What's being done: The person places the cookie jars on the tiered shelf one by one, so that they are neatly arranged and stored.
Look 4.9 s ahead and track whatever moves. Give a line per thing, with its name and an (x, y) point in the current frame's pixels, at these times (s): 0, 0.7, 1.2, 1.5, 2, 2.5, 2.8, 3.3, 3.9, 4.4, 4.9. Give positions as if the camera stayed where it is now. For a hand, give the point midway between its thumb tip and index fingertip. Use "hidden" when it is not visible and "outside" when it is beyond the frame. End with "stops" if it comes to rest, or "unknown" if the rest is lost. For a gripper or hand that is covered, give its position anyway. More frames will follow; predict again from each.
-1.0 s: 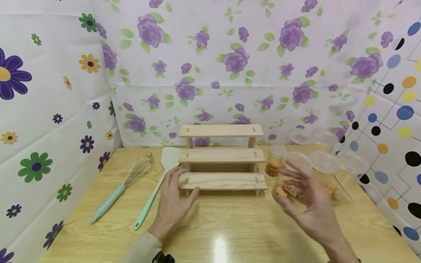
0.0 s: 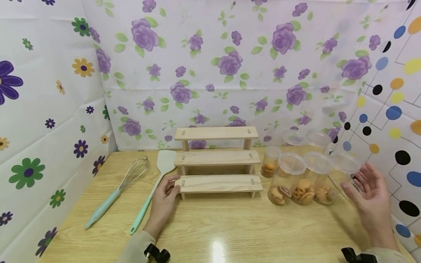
tall clear jar of swirl cookies: (334, 179) (334, 179) (335, 180) (341, 179) (361, 160) (365, 121) (341, 106) (291, 103) (240, 106) (207, 103) (191, 105)
right hand: (348, 174) (325, 181) (326, 182) (333, 181) (352, 163) (353, 129) (330, 117) (283, 107) (237, 109) (205, 107) (193, 109)

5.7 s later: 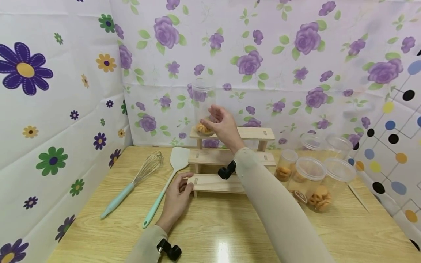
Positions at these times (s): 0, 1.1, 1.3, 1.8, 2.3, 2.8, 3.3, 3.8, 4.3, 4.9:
tall clear jar of pretzel-shaped cookies: (330, 186) (330, 186) (330, 186) (330, 186) (330, 186) (330, 186) (335, 187) (335, 186) (336, 186) (350, 176)
right hand: (204, 113) (242, 115) (259, 116) (311, 127) (356, 153) (345, 177) (324, 189) (319, 190) (320, 192) (331, 184)

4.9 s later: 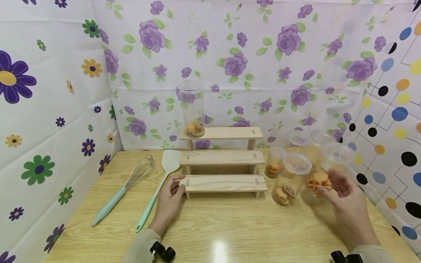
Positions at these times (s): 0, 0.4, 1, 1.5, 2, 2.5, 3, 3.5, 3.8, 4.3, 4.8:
tall clear jar of pretzel-shaped cookies: (327, 169) (339, 152) (335, 123) (298, 109) (257, 107) (236, 106) (223, 106) (220, 109) stops
right hand: (317, 178) (327, 163) (323, 137) (288, 122) (252, 118) (232, 116) (221, 113) (219, 116) (219, 116) (223, 115) (235, 111)

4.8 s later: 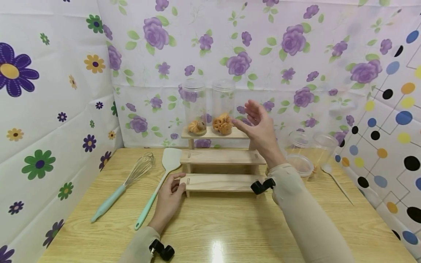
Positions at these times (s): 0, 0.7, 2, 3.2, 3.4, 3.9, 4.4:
tall clear jar of cookies with a chocolate one: (299, 169) (299, 169) (299, 169) (294, 181) (294, 182) (297, 180) (301, 172)
right hand: (238, 111) (285, 111) (301, 169) (285, 186) (286, 186) (288, 184) (291, 181)

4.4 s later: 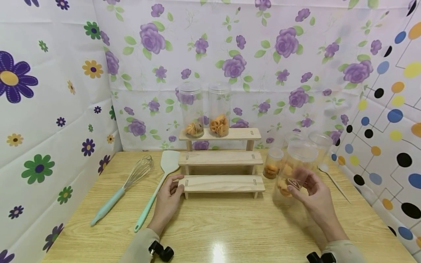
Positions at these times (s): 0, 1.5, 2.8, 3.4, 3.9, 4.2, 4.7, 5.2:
tall clear jar of cookies with a chocolate one: (294, 170) (268, 122) (247, 110) stops
right hand: (287, 180) (262, 127) (245, 118) (252, 118) (264, 121) (278, 124) (299, 131) (317, 134)

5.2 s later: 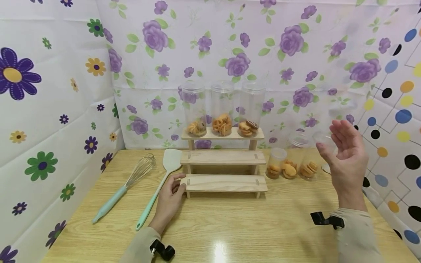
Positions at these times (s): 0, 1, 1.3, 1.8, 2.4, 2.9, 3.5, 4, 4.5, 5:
medium clear jar of round cookies: (315, 157) (315, 157) (315, 157) (314, 156) (315, 155) (328, 143) (326, 128) (308, 125) (252, 131) (210, 130)
right hand: (322, 134) (322, 153) (314, 157) (310, 160) (312, 160) (324, 149) (323, 136) (300, 135) (245, 138) (208, 137)

